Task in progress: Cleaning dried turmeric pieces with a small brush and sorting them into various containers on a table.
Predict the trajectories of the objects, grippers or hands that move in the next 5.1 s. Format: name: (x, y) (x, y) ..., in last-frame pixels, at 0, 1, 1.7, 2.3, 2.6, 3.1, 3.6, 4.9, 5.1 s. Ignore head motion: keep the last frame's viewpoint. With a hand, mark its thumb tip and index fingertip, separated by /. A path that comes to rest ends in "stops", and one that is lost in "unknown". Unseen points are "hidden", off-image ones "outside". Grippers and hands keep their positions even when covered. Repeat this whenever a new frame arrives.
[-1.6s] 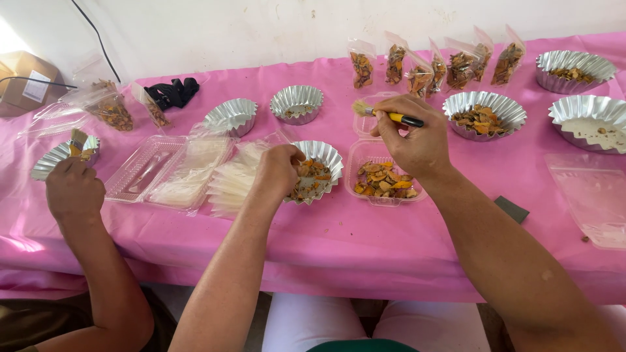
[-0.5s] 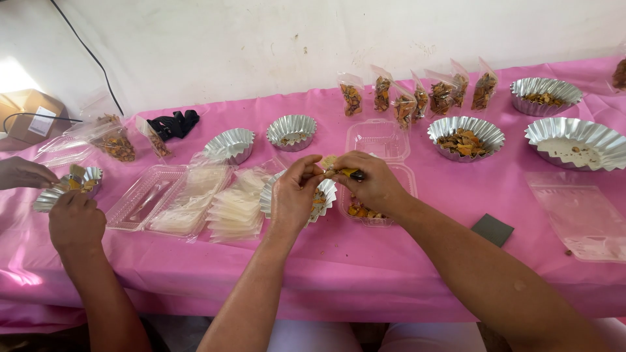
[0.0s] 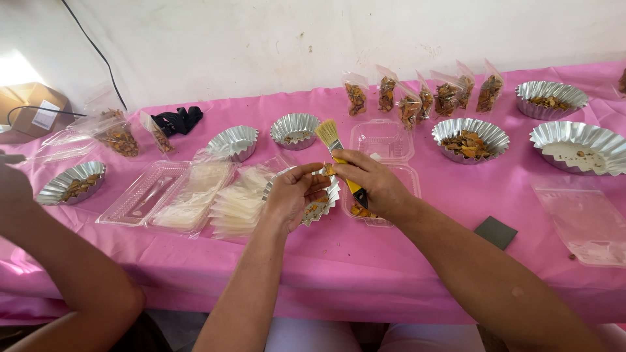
small brush with yellow and black handle: (343, 164) (345, 179) (384, 132) (379, 139) (378, 140) (375, 144) (368, 151) (350, 167) (350, 162)
brownish dried turmeric piece: (328, 169) hidden (349, 181) hidden hidden hidden hidden hidden hidden
small dried turmeric piece: hidden hidden hidden hidden hidden hidden (298, 190) (332, 177) (331, 172)
left hand: (312, 175)/(322, 166) (300, 171)/(301, 165) (344, 178)/(343, 172) (290, 207)/(294, 207) (289, 202)/(292, 200) (290, 199)/(293, 198) (298, 194)/(294, 190) (325, 181)/(329, 174) (328, 176)/(329, 169)
right hand: (338, 178)/(331, 172) (338, 187)/(332, 187) (378, 134)/(372, 131) (372, 140)/(367, 136) (371, 141)/(367, 138) (368, 144)/(363, 141) (361, 150)/(353, 152) (339, 175)/(337, 170) (338, 170)/(337, 169)

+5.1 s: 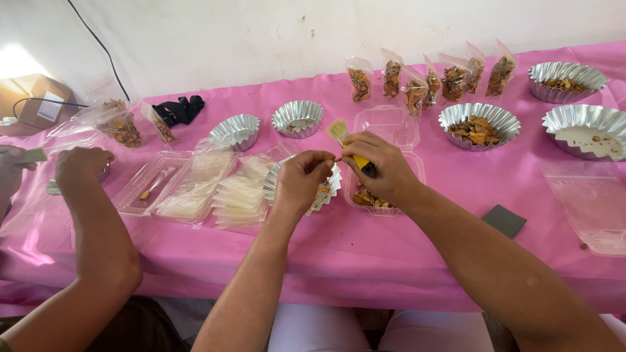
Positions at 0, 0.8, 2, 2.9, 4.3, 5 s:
small brush with yellow and black handle: (354, 151) (364, 147) (390, 126) (371, 138) (407, 113) (408, 113)
small dried turmeric piece: (335, 160) (312, 157) hidden hidden hidden hidden
bright orange turmeric piece: hidden hidden hidden (318, 161) hidden (351, 180)
left hand: (332, 165)/(332, 158) (305, 158)/(304, 152) (306, 175)/(309, 177) (317, 161)/(317, 157) (340, 177)/(344, 174) (348, 176)/(350, 175)
right hand: (342, 158)/(341, 158) (355, 150)/(350, 150) (384, 124)/(379, 123) (363, 139)/(356, 137) (402, 107)/(397, 107) (404, 105)/(395, 106)

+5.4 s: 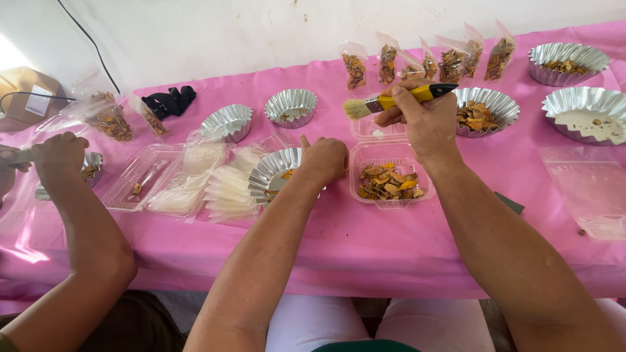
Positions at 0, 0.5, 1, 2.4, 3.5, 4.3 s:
small brush with yellow and black handle: (399, 99) (399, 97) (401, 96) (425, 50) (365, 85) (352, 79)
orange dried turmeric chip: hidden hidden hidden hidden (304, 110) (336, 80)
left hand: (343, 172)/(346, 168) (362, 157)/(366, 155) (368, 201)/(377, 195) (296, 180)/(307, 182) (303, 114)/(305, 108) (329, 78)/(332, 74)
right hand: (395, 91)/(386, 92) (394, 89)/(387, 90) (393, 85)/(387, 89) (417, 50)/(409, 58) (352, 93)/(347, 90) (345, 85)/(337, 83)

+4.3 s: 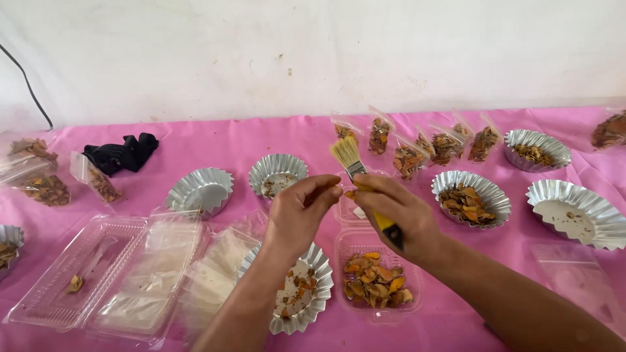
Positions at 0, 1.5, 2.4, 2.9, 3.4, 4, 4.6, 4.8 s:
small brush with yellow and black handle: (369, 196) (424, 200) (414, 205) (396, 211) (383, 205) (368, 221) (378, 216) (378, 224)
yellow-orange dried turmeric piece: hidden hidden hidden hidden (320, 207) (346, 220) (335, 211) (338, 215)
left hand: (340, 189)/(341, 180) (334, 236)/(349, 233) (282, 232)/(292, 237) (278, 229)/(289, 234) (317, 211)/(315, 191) (344, 221)/(345, 191) (333, 212)/(336, 208) (320, 210)/(324, 195)
right hand: (360, 201)/(351, 199) (407, 192)/(406, 190) (400, 200)/(399, 198) (379, 210)/(374, 207) (365, 209)/(363, 207) (352, 224)/(346, 220) (371, 225)/(363, 215) (367, 233)/(356, 221)

